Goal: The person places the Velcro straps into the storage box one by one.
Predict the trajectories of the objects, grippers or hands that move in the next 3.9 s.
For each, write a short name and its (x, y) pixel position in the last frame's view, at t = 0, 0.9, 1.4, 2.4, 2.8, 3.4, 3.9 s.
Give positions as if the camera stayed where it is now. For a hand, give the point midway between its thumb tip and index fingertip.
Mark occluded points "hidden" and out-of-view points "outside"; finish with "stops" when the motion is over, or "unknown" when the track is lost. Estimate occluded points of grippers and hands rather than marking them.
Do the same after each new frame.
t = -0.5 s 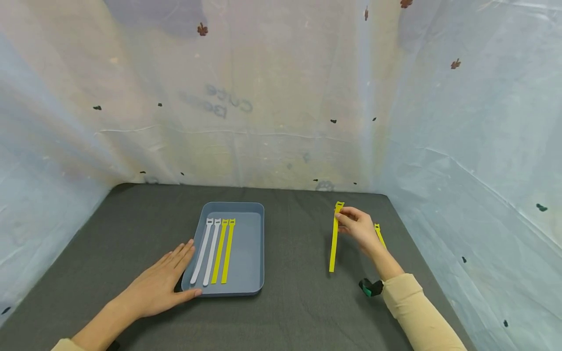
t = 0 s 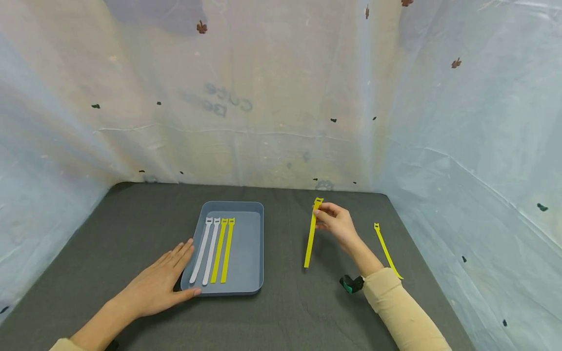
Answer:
yellow Velcro strap: (312, 233) (279, 234) (262, 237) (241, 245) (238, 249) stops
right hand: (311, 211) (277, 209) (260, 213) (239, 221) (235, 224) (234, 227) (232, 229)

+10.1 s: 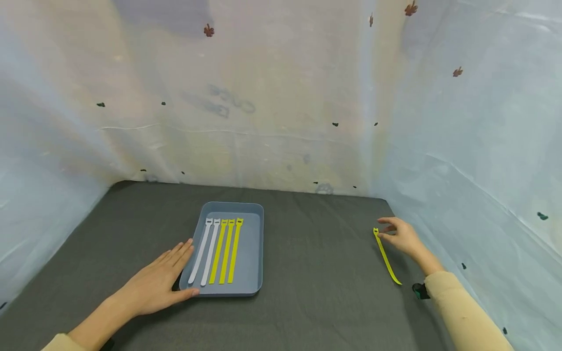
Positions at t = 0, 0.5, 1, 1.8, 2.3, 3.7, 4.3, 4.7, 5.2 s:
yellow Velcro strap: (385, 256) (385, 256) (383, 256) (383, 256) (384, 255) (385, 257) (370, 254) (358, 249) (341, 247)
right hand: (375, 228) (375, 235) (373, 237) (373, 239) (375, 240) (372, 242) (360, 234) (350, 229) (334, 225)

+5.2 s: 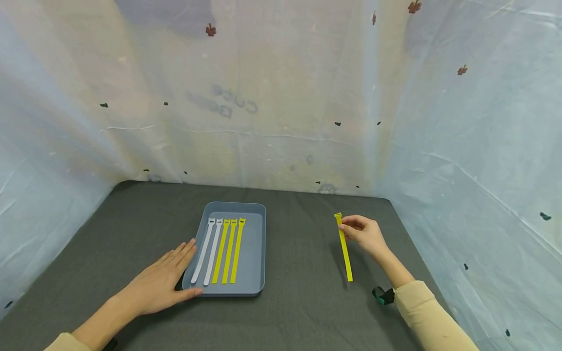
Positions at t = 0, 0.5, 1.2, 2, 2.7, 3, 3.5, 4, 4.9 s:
yellow Velcro strap: (344, 248) (326, 246) (294, 243) (264, 240) (252, 243) (251, 245) (250, 248) (250, 248) hidden
right hand: (337, 225) (320, 224) (295, 221) (268, 219) (252, 224) (250, 224) stops

